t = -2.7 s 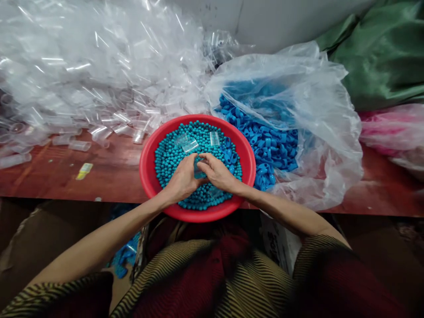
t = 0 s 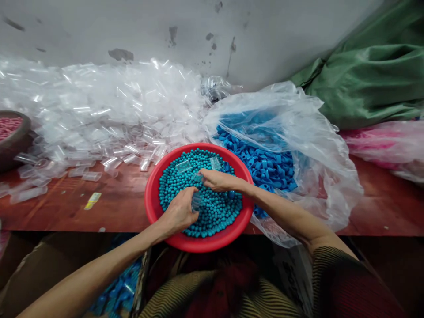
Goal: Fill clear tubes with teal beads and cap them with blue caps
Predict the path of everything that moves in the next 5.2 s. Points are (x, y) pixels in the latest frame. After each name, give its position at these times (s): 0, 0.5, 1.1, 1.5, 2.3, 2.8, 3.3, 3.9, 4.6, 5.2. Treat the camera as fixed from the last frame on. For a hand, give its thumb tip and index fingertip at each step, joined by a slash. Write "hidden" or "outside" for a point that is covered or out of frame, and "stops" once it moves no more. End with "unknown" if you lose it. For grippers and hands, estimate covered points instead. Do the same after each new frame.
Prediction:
clear plastic tube: (196, 202) (201, 203) (201, 199) (184, 197) (190, 193) (194, 190) (201, 198) (197, 200) stops
clear plastic tube: (199, 178) (202, 190) hidden hidden hidden hidden hidden hidden hidden hidden
clear plastic tube: (215, 163) (215, 163) (215, 163) (204, 166) hidden hidden hidden hidden hidden hidden
left hand: (195, 211)/(199, 193) (197, 214)/(204, 195) (196, 209)/(198, 187) (186, 206)/(182, 186) (208, 196)/(208, 185) (201, 206)/(192, 177) (199, 206)/(199, 197) (202, 202)/(199, 199) stops
right hand: (206, 182)/(200, 180) (207, 196)/(199, 194) (204, 182)/(202, 184) (199, 163)/(197, 168) (191, 178)/(191, 172) (195, 181)/(193, 175) (209, 204)/(207, 202) (227, 189)/(225, 191) (221, 185)/(222, 185) (214, 195)/(213, 195)

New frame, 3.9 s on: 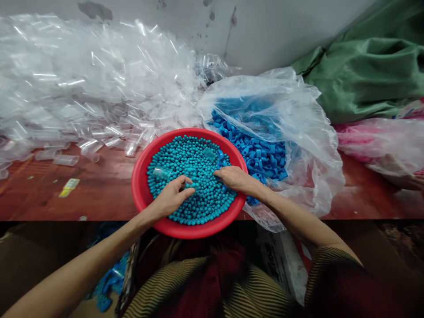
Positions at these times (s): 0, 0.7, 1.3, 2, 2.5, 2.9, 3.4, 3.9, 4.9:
blue plastic cap: hidden hidden (205, 181) (195, 181) (196, 180) (195, 182) (192, 184) (190, 180) (189, 181)
left hand: (194, 190)/(191, 187) (196, 191)/(192, 188) (195, 190)/(193, 186) (194, 190)/(193, 177) (195, 193)/(196, 172) (195, 192)/(195, 172) (193, 190)/(195, 181) (193, 185)/(190, 176) (195, 186)/(194, 179)
right hand: (220, 177)/(217, 179) (214, 172)/(215, 173) (207, 182)/(206, 183) (197, 180)/(203, 182) (198, 180)/(203, 182) (197, 180)/(203, 182) (194, 182)/(199, 185) (202, 178)/(202, 169) (180, 207)/(187, 177)

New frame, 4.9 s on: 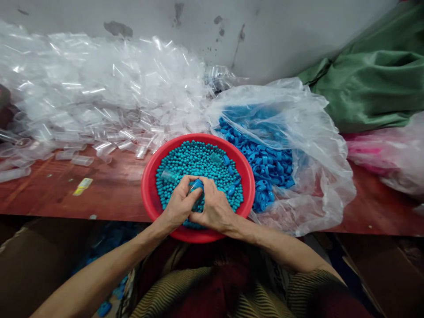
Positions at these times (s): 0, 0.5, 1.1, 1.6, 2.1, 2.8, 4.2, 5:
clear plastic tube: (197, 196) (194, 196) (194, 195) (200, 202) (196, 201) (89, 233) hidden hidden
blue plastic cap: (197, 185) (194, 185) (195, 182) (197, 188) (195, 187) (95, 219) hidden hidden
blue plastic cap: hidden hidden hidden hidden hidden (231, 191) (215, 182) (211, 182)
left hand: (203, 189)/(201, 183) (200, 188)/(198, 181) (204, 189)/(199, 176) (203, 192)/(200, 186) (203, 188)/(200, 183) (100, 214)/(99, 203) (202, 193)/(200, 191) (210, 192)/(207, 190)
right hand: (187, 210)/(194, 180) (183, 219)/(189, 176) (189, 213)/(192, 174) (194, 216)/(195, 184) (188, 222)/(189, 180) (226, 178)/(223, 171) (215, 186)/(213, 184) (213, 188)/(209, 181)

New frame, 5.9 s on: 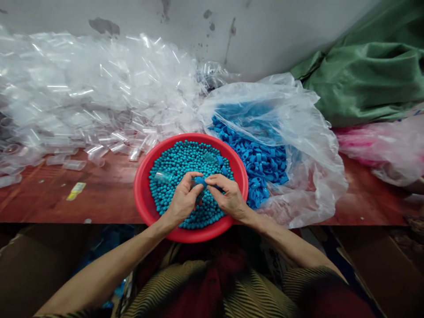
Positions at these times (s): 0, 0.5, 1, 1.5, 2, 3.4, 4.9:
clear plastic tube: (198, 192) (197, 191) (201, 193) (197, 193) hidden (103, 180) (103, 180)
clear plastic tube: hidden hidden hidden hidden (191, 182) (199, 184) (193, 192)
blue plastic cap: (199, 180) (200, 181) (201, 181) (199, 180) hidden (104, 172) (104, 172)
blue plastic cap: hidden hidden hidden hidden hidden (209, 172) (197, 183)
right hand: (209, 187)/(202, 185) (205, 179)/(204, 170) (193, 205)/(199, 172) (193, 208)/(199, 167) (204, 187)/(200, 179) (216, 178)/(209, 169) (203, 185)/(198, 184)

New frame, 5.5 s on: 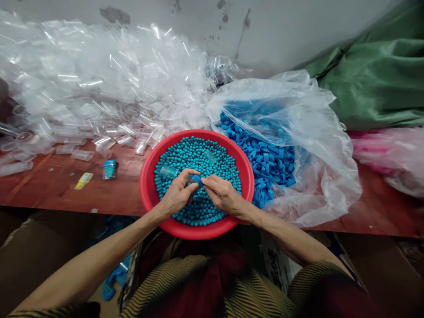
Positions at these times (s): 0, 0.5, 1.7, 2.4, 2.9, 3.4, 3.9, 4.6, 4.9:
clear plastic tube: (193, 187) (198, 183) (114, 188) (111, 199) stops
blue plastic cap: (197, 179) (201, 175) (117, 181) (116, 190) stops
blue plastic cap: hidden hidden hidden hidden hidden (258, 148) (219, 164) (202, 172) (212, 180)
left hand: (202, 183)/(200, 175) (206, 185)/(203, 169) (118, 176)/(110, 162) (196, 174)/(192, 169) (201, 176)/(198, 172) (203, 174)/(196, 171) (205, 179)/(198, 177) (204, 179)/(199, 170) (207, 178)/(204, 172)
right hand: (205, 188)/(197, 186) (202, 183)/(200, 165) (209, 181)/(205, 172) (217, 173)/(214, 165) (249, 170)/(254, 159) (254, 152)/(254, 151) (220, 170)/(218, 168) (210, 177)/(201, 172) (210, 188)/(202, 175)

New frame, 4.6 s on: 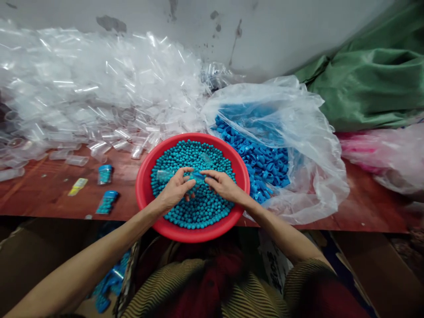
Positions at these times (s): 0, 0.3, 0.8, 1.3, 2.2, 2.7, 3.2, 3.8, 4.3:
clear plastic tube: (192, 180) (197, 184) (195, 183) (196, 186) (195, 189) (196, 189) (195, 193) (197, 187) (198, 193)
blue plastic cap: (198, 175) (207, 182) (203, 176) (202, 180) (199, 180) (201, 182) (197, 184) stops
left hand: (200, 182)/(195, 173) (202, 180)/(200, 175) (203, 183)/(200, 178) (204, 186)/(201, 178) (203, 186)/(203, 172) (202, 188)/(203, 174) (201, 186)/(202, 179) (201, 185)/(200, 171) (204, 184)/(203, 178)
right hand: (206, 180)/(197, 174) (206, 190)/(198, 178) (206, 181)/(200, 169) (208, 187)/(198, 177) (208, 186)/(201, 182) (206, 188)/(200, 182) (205, 193)/(196, 184) (199, 189)/(197, 172) (189, 205)/(193, 175)

